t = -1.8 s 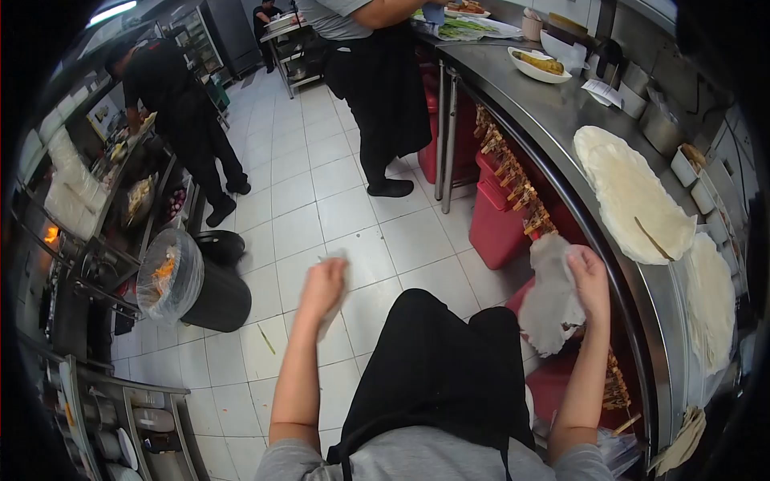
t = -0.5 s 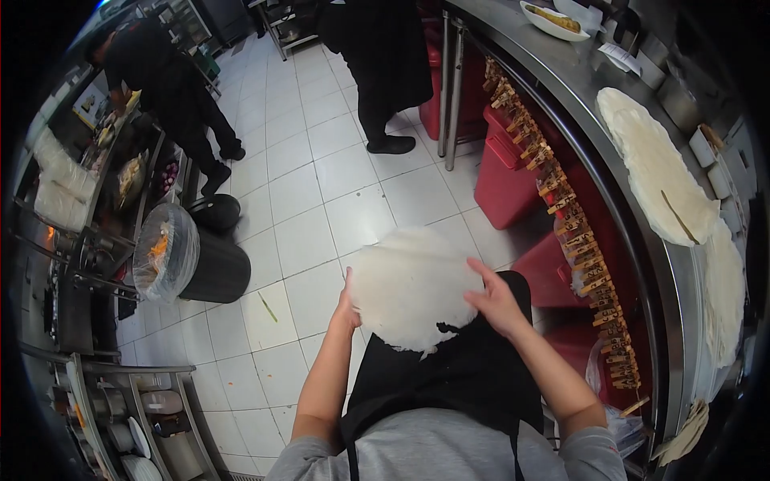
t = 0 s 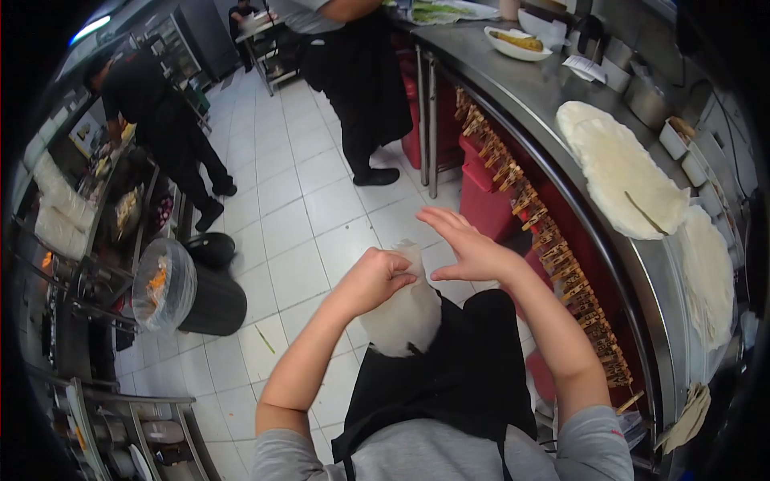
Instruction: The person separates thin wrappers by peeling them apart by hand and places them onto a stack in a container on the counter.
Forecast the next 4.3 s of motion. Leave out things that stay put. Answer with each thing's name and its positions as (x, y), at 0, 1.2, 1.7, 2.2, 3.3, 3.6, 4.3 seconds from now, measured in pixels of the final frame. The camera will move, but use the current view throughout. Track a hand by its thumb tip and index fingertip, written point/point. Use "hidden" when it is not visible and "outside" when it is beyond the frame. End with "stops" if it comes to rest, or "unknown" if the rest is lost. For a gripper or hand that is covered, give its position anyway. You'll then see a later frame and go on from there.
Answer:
thin round wrapper with torn edge: (403, 310) (676, 278) (627, 272) hidden (711, 273) (715, 270) (710, 276)
left hand: (411, 281)/(409, 272) (636, 127)/(687, 61) (666, 138)/(719, 121) unknown
right hand: (437, 276)/(423, 217) (712, 199)/(672, 126) (639, 233)/(611, 174) unknown

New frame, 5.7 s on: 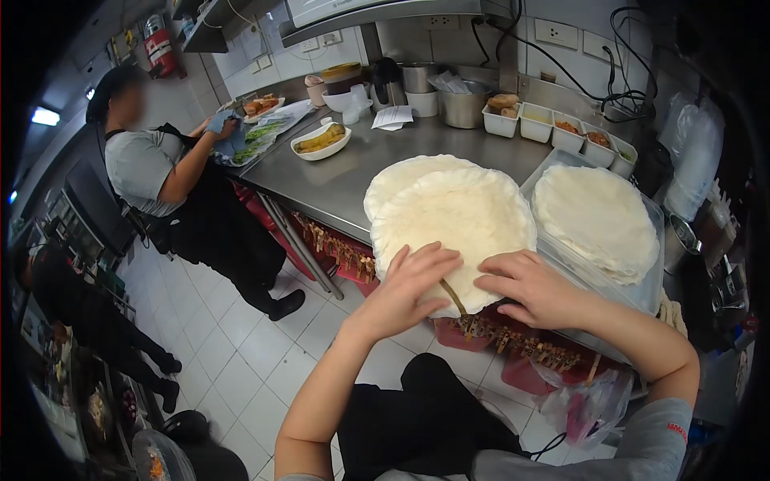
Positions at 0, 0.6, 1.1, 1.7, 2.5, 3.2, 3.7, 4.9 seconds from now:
small stack of round wrappers: (452, 238) (455, 234) (455, 228) (454, 239) (461, 241) (465, 243) (452, 244) (360, 427)
narrow green-brown leaf strip: (455, 298) (454, 292) (457, 291) (454, 303) (529, 386) (597, 398) hidden hidden
left hand: (444, 297)/(456, 264) (444, 294)/(448, 272) (436, 289)/(444, 280) (442, 330)/(441, 328) (497, 400)/(505, 399) (583, 405)/(587, 399) (499, 366)/(512, 353) (388, 456)/(370, 431)
right hand: (505, 311)/(485, 286) (505, 313)/(483, 284) (505, 310)/(485, 282) (506, 312)/(483, 283) (499, 305)/(488, 285) (500, 300)/(491, 288) (500, 289)/(484, 277) (397, 425)/(404, 410)

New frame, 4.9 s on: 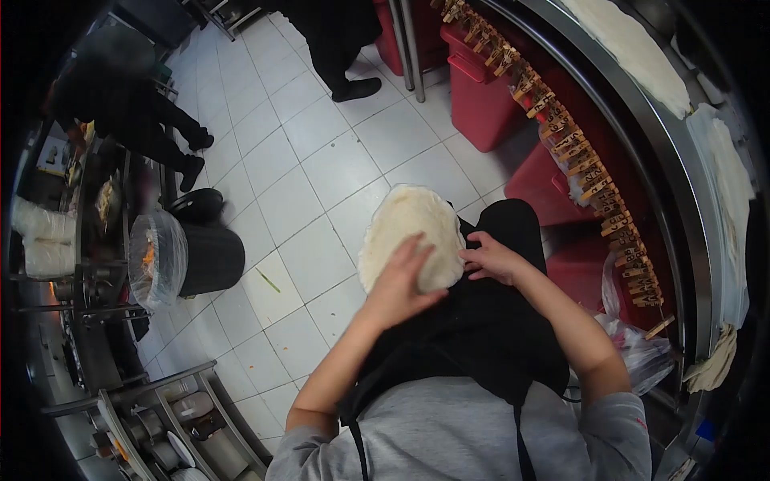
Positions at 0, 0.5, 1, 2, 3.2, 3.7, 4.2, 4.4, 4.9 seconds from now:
left hand: (437, 289)/(432, 245) (438, 249)/(438, 250) (445, 256)/(444, 253) (427, 235)/(422, 236) (430, 198)/(422, 198) (395, 181)/(391, 186) (422, 190)/(418, 182) (407, 188)/(402, 184) (412, 190)/(399, 176)
right hand: (458, 253)/(466, 240) (455, 239)/(456, 233) (452, 243)/(456, 236) (452, 259)/(445, 230) (435, 216)/(434, 185) (446, 207)/(425, 199) (427, 202)/(435, 158) (427, 200)/(433, 162) (434, 213)/(423, 204)

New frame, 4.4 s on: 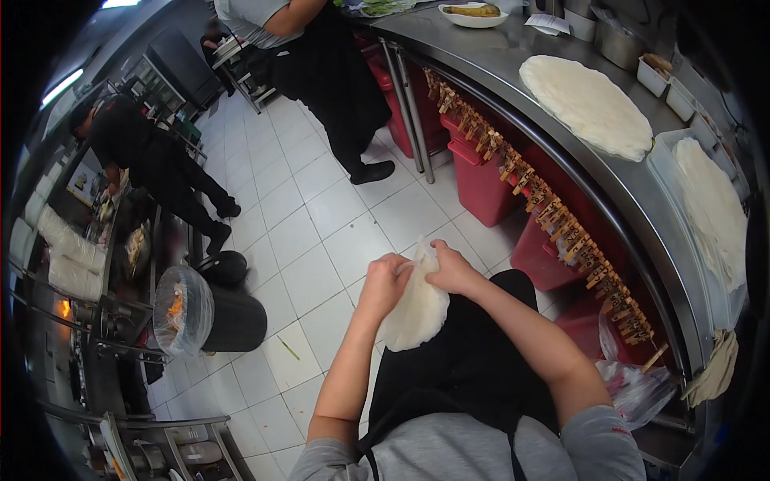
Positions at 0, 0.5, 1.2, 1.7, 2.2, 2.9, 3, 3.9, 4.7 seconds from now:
small stack of round wrappers: (416, 303) (419, 301) (421, 300) (415, 314) (417, 312) (425, 277) (431, 283) (442, 273) (414, 263)
left hand: (410, 268)/(407, 264) (415, 269)/(405, 257) (396, 267)/(387, 262) (417, 268)/(404, 263) (409, 264)/(395, 254) (399, 243)/(393, 238) (403, 242)/(399, 241) (404, 246)/(396, 240) (392, 234)/(390, 235)
right hand: (428, 276)/(434, 244) (434, 287)/(425, 280) (436, 280)/(422, 273) (424, 277)/(424, 254) (417, 284)/(407, 273) (424, 269)/(417, 245) (426, 267)/(417, 243) (435, 256)/(434, 243) (427, 243)/(438, 235)

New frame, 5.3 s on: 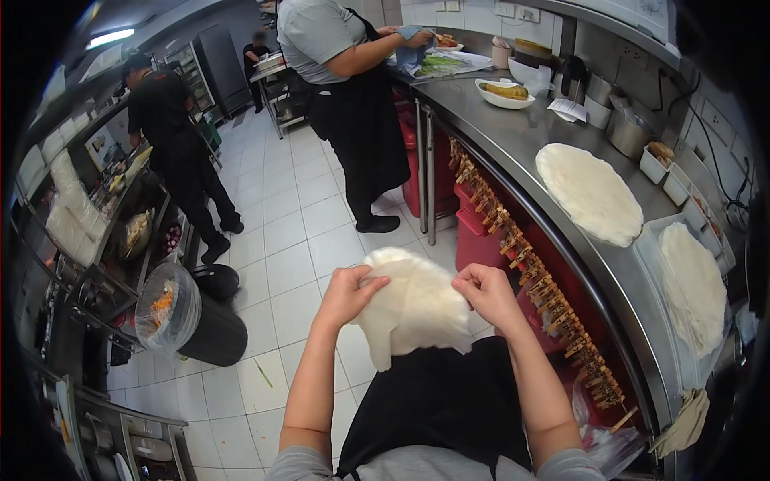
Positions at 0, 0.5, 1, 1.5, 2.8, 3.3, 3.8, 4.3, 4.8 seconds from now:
small stack of round wrappers: (423, 303) (417, 307) (432, 322) (440, 312) (468, 354) (464, 347) (463, 344) (455, 339) (461, 346)
thin round wrapper: (378, 315) (372, 326) (397, 325) (394, 292) hidden (679, 291) (701, 296) stops
left hand: (385, 279)/(377, 284) (406, 292)/(395, 293) (413, 286)/(403, 285) (397, 278)/(386, 281) unknown
right hand: (455, 283)/(457, 286) (424, 296)/(430, 268) (437, 299)/(438, 267) (447, 295)/(444, 279) (474, 349)/(476, 339) (466, 346)/(469, 334) (465, 348)/(467, 337) (457, 344)/(459, 334) (463, 347)/(464, 335)

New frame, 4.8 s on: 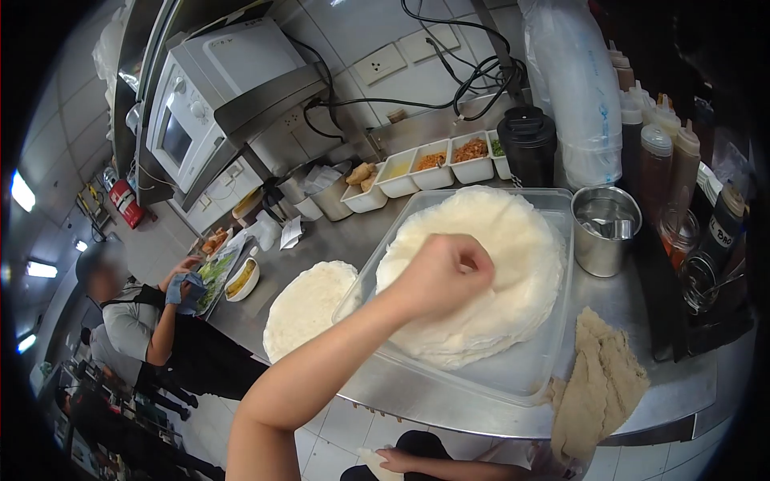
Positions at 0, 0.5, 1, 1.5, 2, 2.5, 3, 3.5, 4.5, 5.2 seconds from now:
small stack of round wrappers: (379, 464) (380, 465) (379, 464) (384, 469) (359, 466) outside outside outside outside outside
left hand: (491, 276)/(487, 270) (494, 307)/(474, 298) (532, 259)/(527, 218) (530, 329)/(528, 264) (306, 474)/(305, 468) outside outside outside outside outside
right hand: (379, 465)/(375, 456) (379, 465)/(375, 455) (378, 465)/(375, 456) (381, 463)/(379, 453) (349, 461)/(350, 449) outside outside outside outside (324, 475)/(322, 473)

